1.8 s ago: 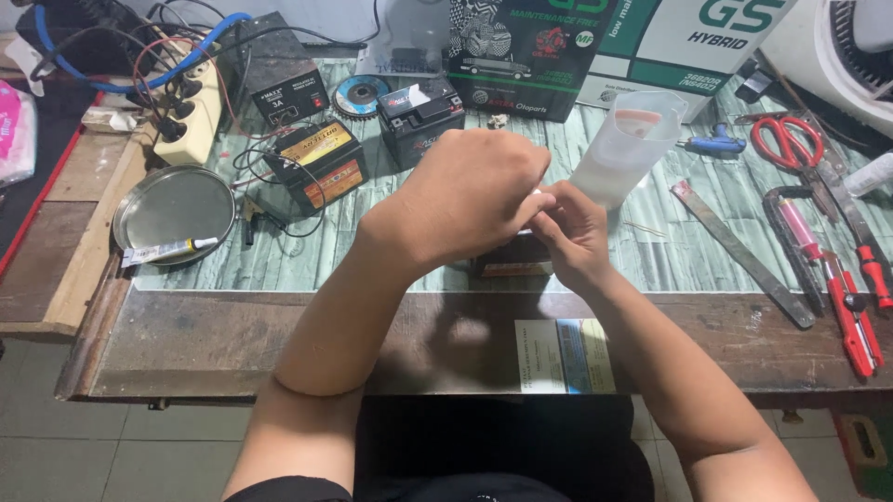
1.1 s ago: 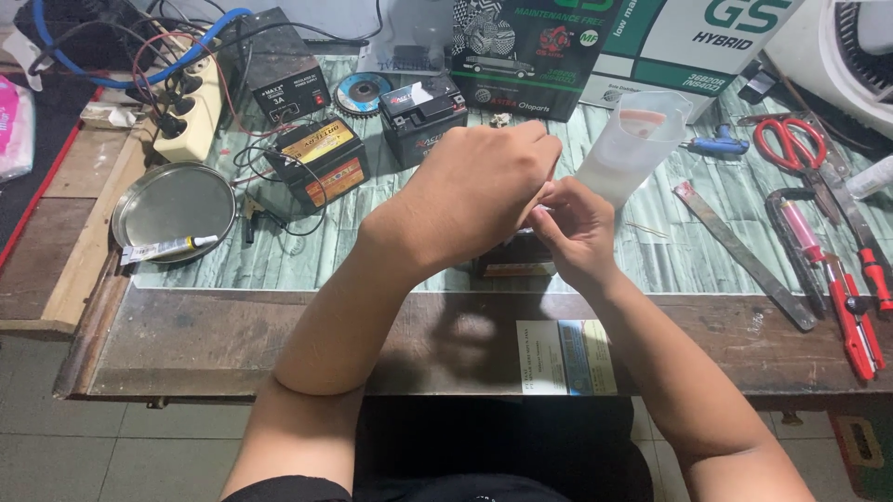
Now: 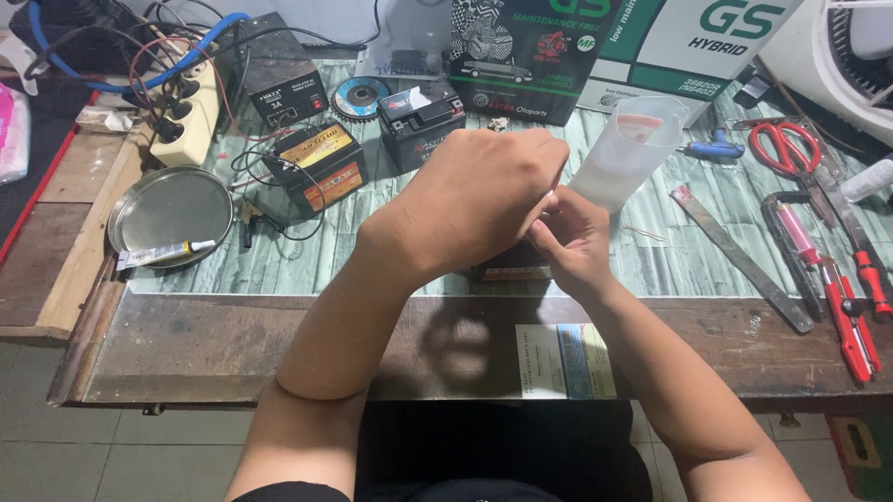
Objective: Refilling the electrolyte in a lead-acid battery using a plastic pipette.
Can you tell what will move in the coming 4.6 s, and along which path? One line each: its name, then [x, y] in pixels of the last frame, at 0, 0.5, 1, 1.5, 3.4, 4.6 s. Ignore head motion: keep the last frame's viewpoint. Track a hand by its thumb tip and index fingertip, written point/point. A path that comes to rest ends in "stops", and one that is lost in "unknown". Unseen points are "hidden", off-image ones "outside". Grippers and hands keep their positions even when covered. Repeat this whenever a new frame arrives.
clear plastic syringe-style pipette: [547, 199] [544, 211] [543, 211] [542, 213] [658, 174] [756, 62]
left hand: [548, 188]/[540, 170] [544, 182]/[537, 182] [556, 180]/[541, 171] [543, 166]/[542, 165] [597, 140]/[545, 3] [461, 48]/outside
right hand: [529, 222]/[524, 213] [530, 220]/[529, 221] [530, 218]/[528, 216] [533, 215]/[530, 214] [791, 159]/[650, 221] [854, 14]/[795, 26]

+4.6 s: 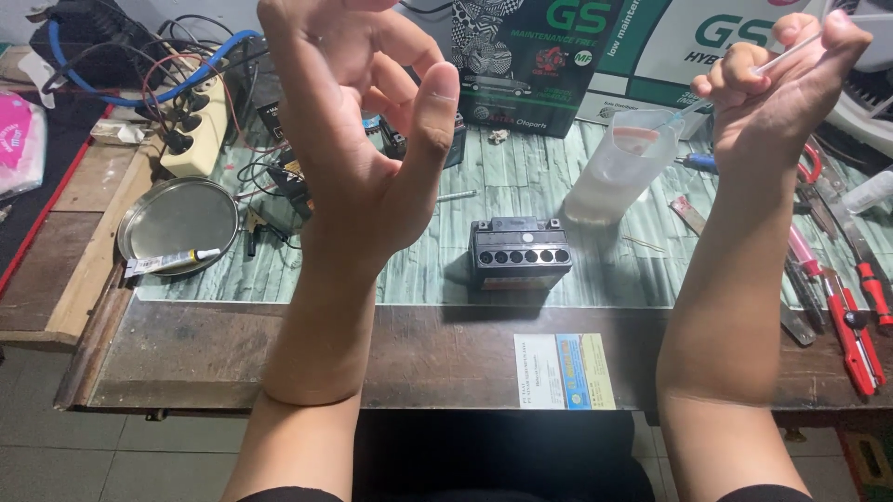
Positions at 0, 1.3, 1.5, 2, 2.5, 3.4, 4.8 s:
clear plastic syringe-style pipette: [746, 77] [545, 203] [538, 206] [533, 215] [543, 202] hidden [536, 215]
left hand: [443, 70]/[383, 10] [524, 127]/[500, 116] [524, 131]/[497, 119] [526, 134]/[496, 122] [549, 233]/[549, 199] [542, 228]/[532, 241] [540, 225]/[532, 226]
right hand: [839, 30]/[784, 42] [537, 190]/[528, 190] [532, 194]/[523, 197] [531, 213]/[516, 212] [538, 222]/[579, 217] [533, 223]/[558, 225] [539, 222]/[556, 218]

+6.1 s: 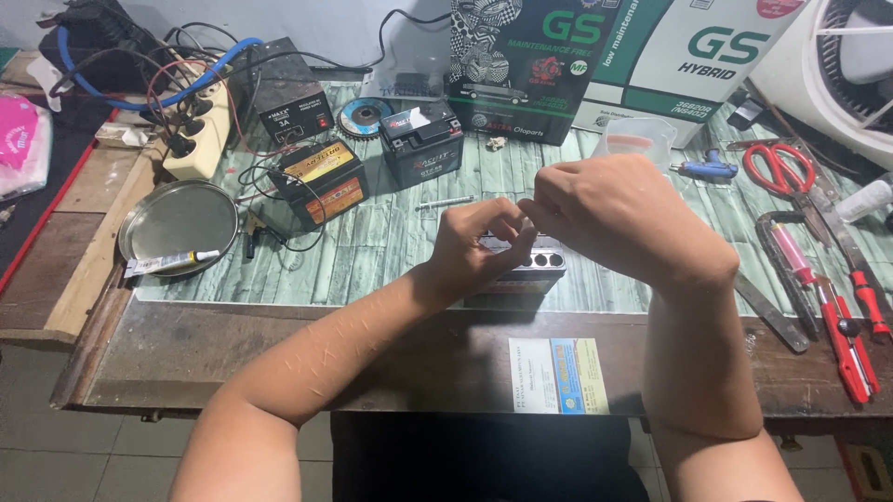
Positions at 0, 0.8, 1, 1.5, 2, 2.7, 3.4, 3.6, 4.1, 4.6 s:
clear plastic syringe-style pipette: [525, 223] [527, 217] [526, 215] [527, 215] [528, 214] [528, 209] [506, 196] [496, 192] [595, 130] [718, 92]
left hand: [540, 234]/[530, 233] [532, 230]/[521, 225] [530, 229]/[523, 225] [529, 227]/[525, 223] [528, 224]/[524, 223] [526, 227]/[522, 226] [518, 209]/[460, 180] [500, 186]/[457, 172] [505, 194]/[450, 156] [510, 240]/[509, 212]
right hand: [538, 206]/[575, 218] [528, 184]/[576, 198] [527, 180]/[577, 192] [528, 174]/[578, 190] [529, 167]/[580, 186] [533, 156]/[580, 175] [500, 239]/[493, 113] [531, 223]/[479, 146] [628, 152]/[622, 78] [806, 38]/[791, 62]

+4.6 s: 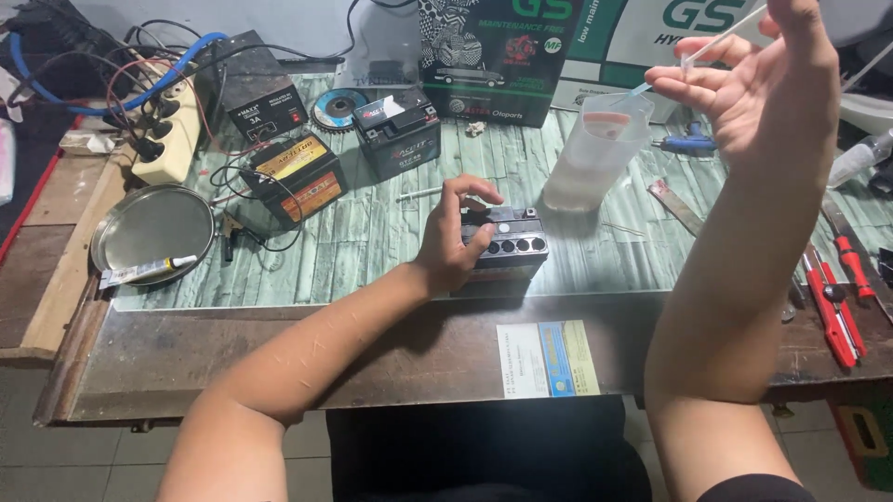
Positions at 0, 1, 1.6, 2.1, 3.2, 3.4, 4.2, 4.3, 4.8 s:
clear plastic syringe-style pipette: [691, 59] [671, 82] [616, 156] [514, 186] [508, 192] [509, 189] [511, 198] [505, 191] [508, 203]
left hand: [489, 225]/[487, 197] [488, 228]/[481, 206] [467, 230]/[470, 206] [457, 230]/[456, 214] [461, 226]/[465, 229] [462, 226]/[466, 230] [517, 227]/[505, 198] [506, 212]/[509, 203] [509, 222]/[516, 224]
right hand: outside/[764, 22] [676, 61]/[740, 65] [651, 72]/[669, 86] [512, 151]/[526, 143] [502, 153]/[515, 144] [508, 151]/[517, 139] [491, 216]/[546, 211] [501, 212]/[550, 219] [500, 207]/[540, 217]

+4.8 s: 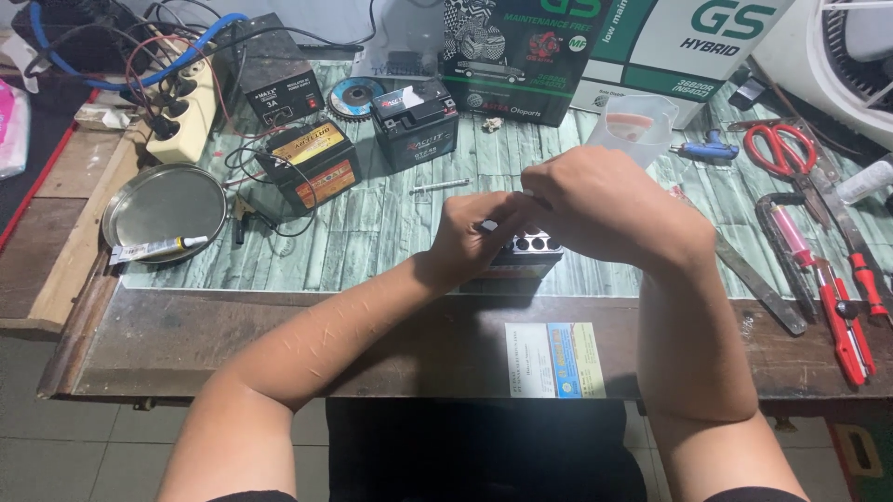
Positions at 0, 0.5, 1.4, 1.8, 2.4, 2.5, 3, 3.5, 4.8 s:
right hand: [520, 204]/[561, 215] [515, 203]/[564, 210] [533, 182]/[576, 205] [536, 180]/[581, 204] [520, 175]/[580, 197] [520, 173]/[579, 197] [519, 169]/[579, 191] [519, 162]/[580, 187] [515, 148]/[568, 172]

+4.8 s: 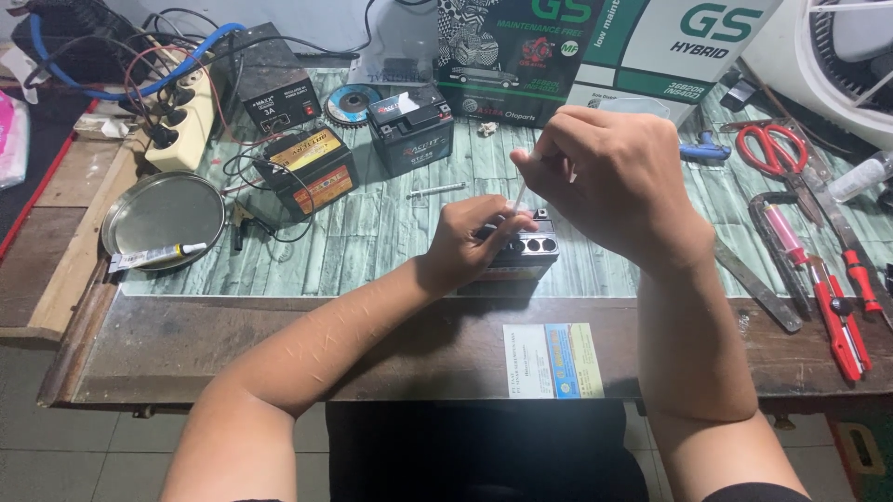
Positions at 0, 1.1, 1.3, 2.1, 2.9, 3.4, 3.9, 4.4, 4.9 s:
clear plastic syringe-style pipette: [519, 198] [523, 197] [517, 175] [761, 65] [731, 66] [734, 72] [753, 68] [668, 122] [580, 189]
left hand: [523, 225]/[530, 225] [525, 223]/[530, 228] [518, 211]/[521, 211] [475, 183]/[486, 169] [481, 211]/[494, 200] stops
right hand: [512, 152]/[565, 175] [516, 171]/[562, 170] [501, 203]/[532, 166] outside/[817, 52] [829, 22]/[720, 52] [792, 30]/[757, 42] [804, 30]/[793, 37] [644, 118]/[619, 119] [567, 190]/[570, 180]

